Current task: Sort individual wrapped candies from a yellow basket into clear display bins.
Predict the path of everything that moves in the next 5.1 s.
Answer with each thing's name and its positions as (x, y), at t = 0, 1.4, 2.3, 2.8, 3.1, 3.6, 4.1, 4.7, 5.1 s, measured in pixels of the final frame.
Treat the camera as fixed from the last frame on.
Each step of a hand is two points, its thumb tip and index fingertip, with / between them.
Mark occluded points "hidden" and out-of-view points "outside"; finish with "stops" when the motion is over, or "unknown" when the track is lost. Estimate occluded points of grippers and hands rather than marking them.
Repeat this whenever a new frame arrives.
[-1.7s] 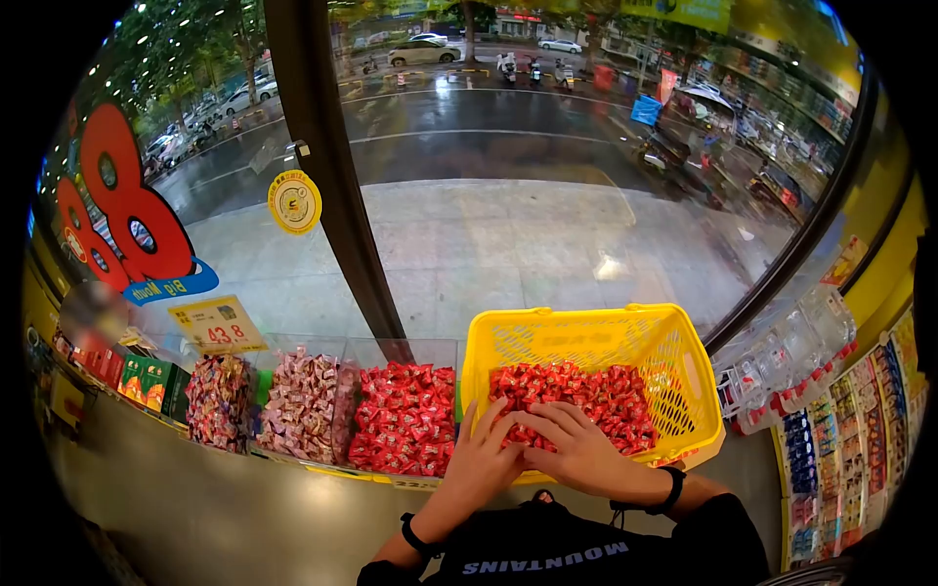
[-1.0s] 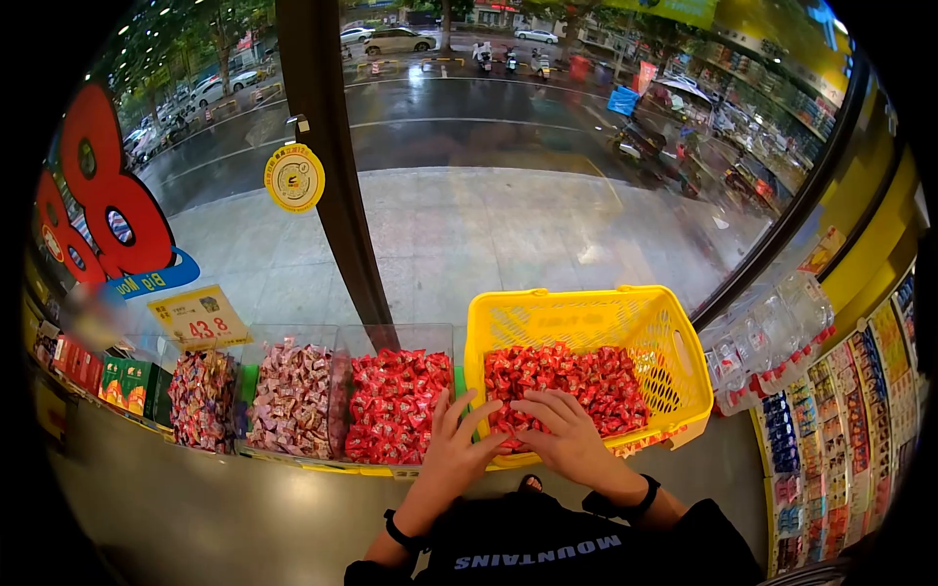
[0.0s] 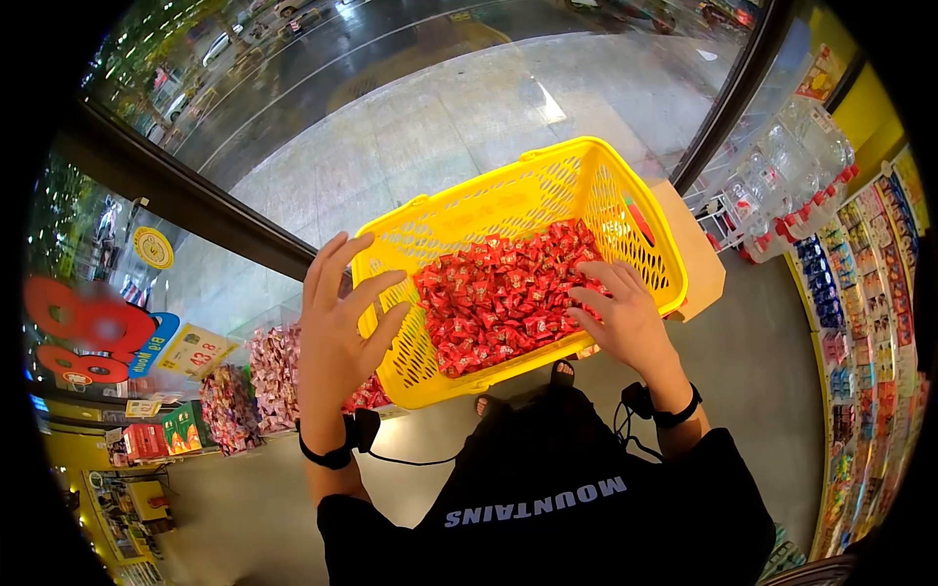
red wrapped candy: hidden (524, 322) (336, 376) hidden hidden hidden hidden hidden hidden
red wrapped candy: hidden hidden hidden hidden hidden hidden (458, 365) (474, 363) (371, 354)
left hand: (396, 304)/(395, 277) (515, 333)/(506, 316) (344, 363)/(338, 360) (387, 377)/(365, 349) (387, 377)/(362, 347) (354, 364)/(331, 341) (450, 380)/(437, 377) (469, 374)/(468, 358) (372, 364)/(361, 356)
right hand: (574, 313)/(576, 296) (532, 329)/(529, 310) (427, 372)/(416, 357) (463, 307)/(457, 289) (489, 296)/(486, 283) (462, 300)/(468, 290) (476, 370)/(468, 357) (489, 370)/(482, 359) (490, 360)/(481, 344)

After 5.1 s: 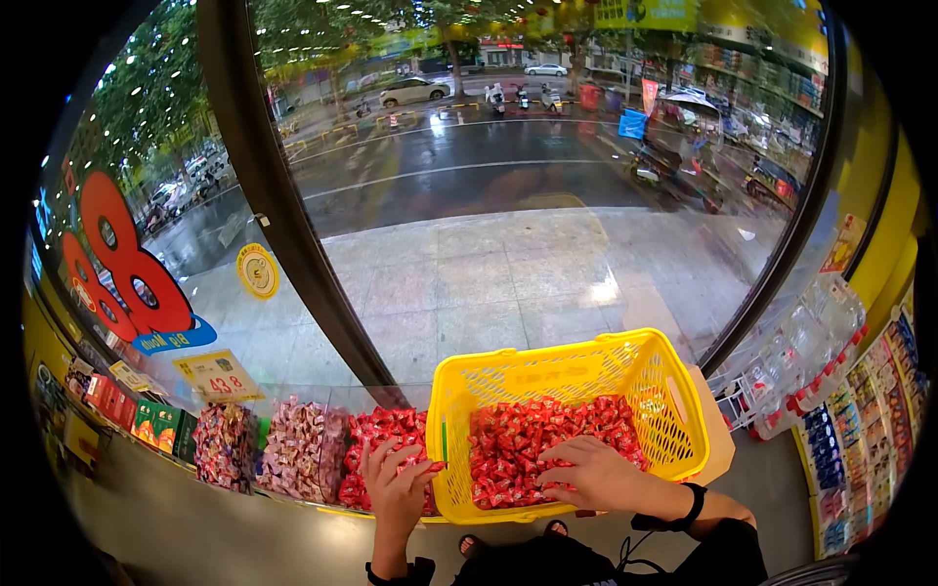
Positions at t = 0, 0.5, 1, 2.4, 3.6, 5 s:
left hand: (433, 474)/(428, 464) (413, 484)/(401, 465) (415, 485)/(404, 465) (499, 502)/(495, 487) (592, 421)/(594, 401) (586, 474)/(594, 464)
right hand: (550, 494)/(546, 480) (528, 464)/(515, 449) (524, 469)/(526, 456) (524, 505)/(518, 490) (615, 473)/(622, 458) (596, 483)/(601, 461)

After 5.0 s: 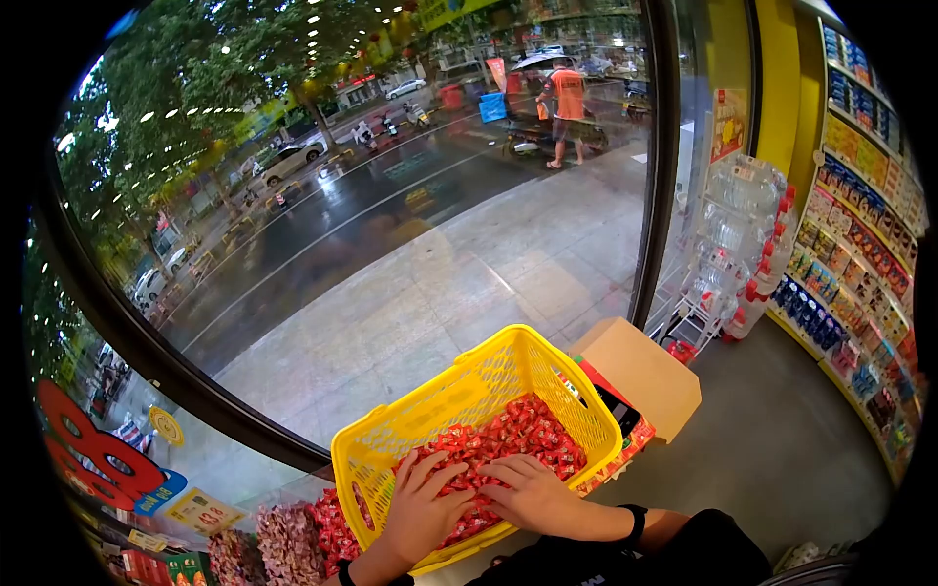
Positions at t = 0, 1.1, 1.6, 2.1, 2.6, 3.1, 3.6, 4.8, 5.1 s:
left hand: (469, 508)/(472, 496) (340, 542)/(332, 542) (338, 538)/(328, 528) (455, 460)/(456, 438) (529, 469)/(535, 445) (525, 460)/(525, 452) (503, 487)/(510, 477) (347, 545)/(338, 540) (365, 549)/(345, 528)
right hand: (487, 512)/(482, 489) (402, 550)/(401, 540) (397, 552)/(394, 542) (517, 494)/(517, 481) (551, 469)/(552, 458) (551, 471)/(552, 457) (510, 484)/(503, 462) (381, 550)/(371, 539) (397, 507)/(388, 492)

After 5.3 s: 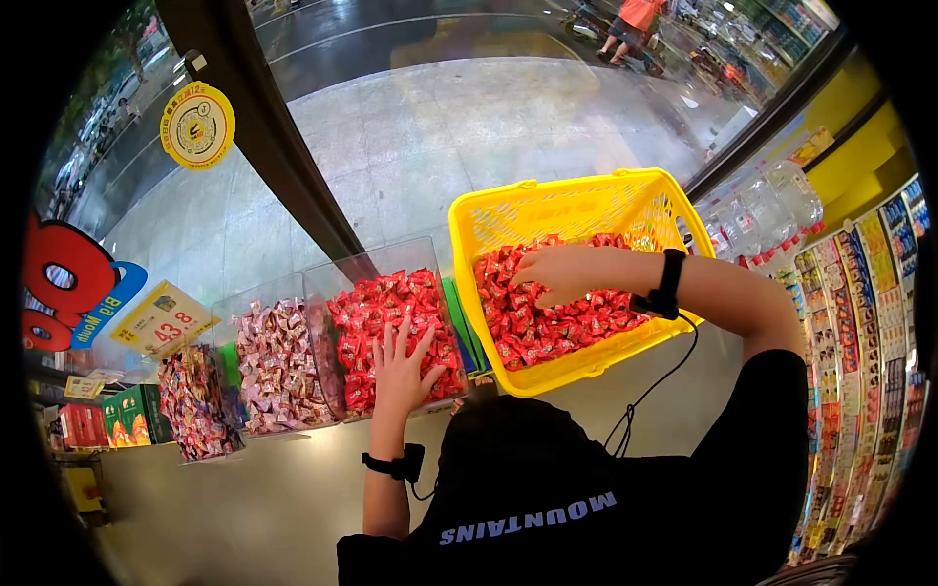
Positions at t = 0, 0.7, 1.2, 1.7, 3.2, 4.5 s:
red wrapped candy: hidden hidden (511, 315) (537, 343) hidden hidden
left hand: (442, 369)/(430, 326) (434, 353)/(410, 311) (502, 326)/(500, 307) (525, 334)/(524, 324) (473, 342)/(477, 310) (605, 286)/(602, 273)
right hand: (541, 307)/(516, 286) (528, 298)/(521, 286) (549, 347)/(520, 323) (549, 346)/(547, 317) (516, 365)/(518, 340) (685, 302)/(687, 291)

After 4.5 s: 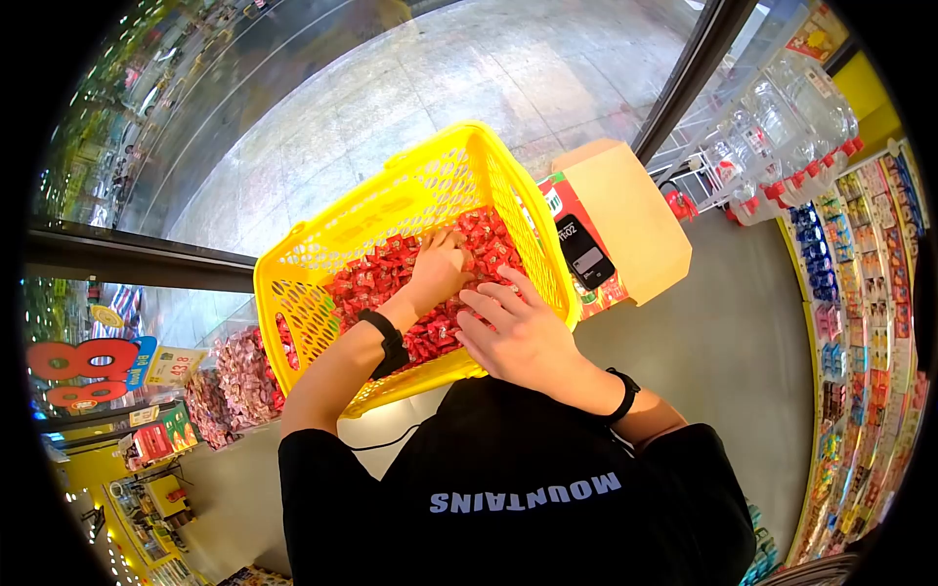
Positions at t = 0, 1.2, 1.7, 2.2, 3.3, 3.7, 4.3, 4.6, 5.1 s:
red wrapped candy: hidden (318, 402) (271, 390) hidden hidden hidden hidden hidden hidden
left hand: (470, 279)/(466, 263) (324, 412)/(313, 396) (273, 395)/(261, 389) (308, 371)/(302, 373) (306, 391)/(289, 380) (310, 395)/(297, 389) (289, 380)/(277, 373) (283, 363)/(276, 363) (263, 363)/(254, 355)
right hand: (468, 337)/(473, 320) (325, 409)/(317, 395) (296, 402)/(292, 382) (398, 312)/(398, 290) (309, 401)/(305, 377) (316, 403)/(306, 383) (323, 395)/(317, 381) (345, 378)/(341, 366) (351, 381)/(345, 366)

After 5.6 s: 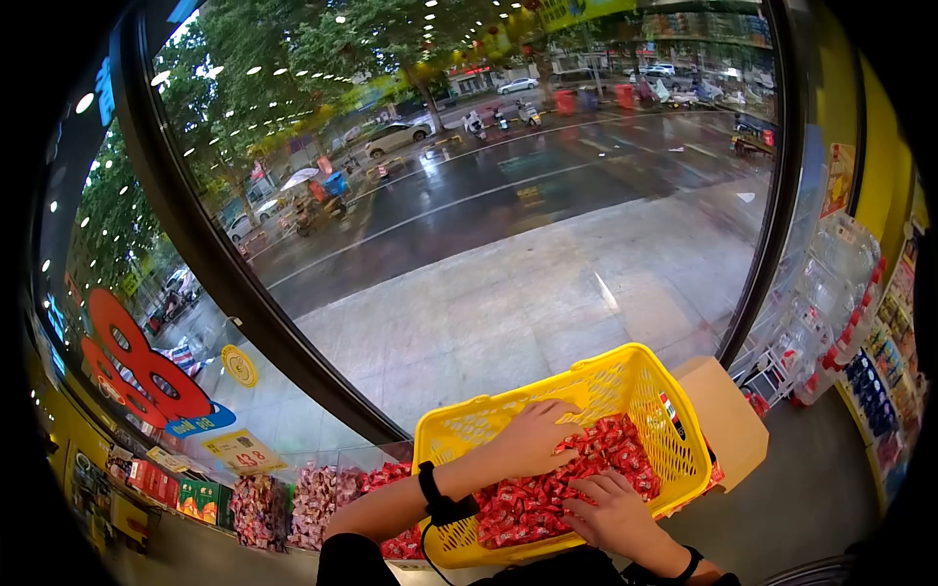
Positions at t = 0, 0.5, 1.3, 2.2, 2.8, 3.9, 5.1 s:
red wrapped candy: hidden hidden (517, 520) (447, 534) hidden hidden hidden
left hand: (574, 453)/(581, 435) (564, 498)/(564, 485) (531, 541)/(526, 522) (443, 542)/(441, 527) (410, 515)/(401, 513) (448, 539)/(436, 523) (395, 501)/(385, 500)
right hand: (568, 521)/(570, 505) (580, 514)/(581, 501) (538, 534)/(524, 520) (452, 539)/(449, 530) (501, 500)/(488, 480) (456, 539)/(455, 525) (461, 531)/(458, 517)

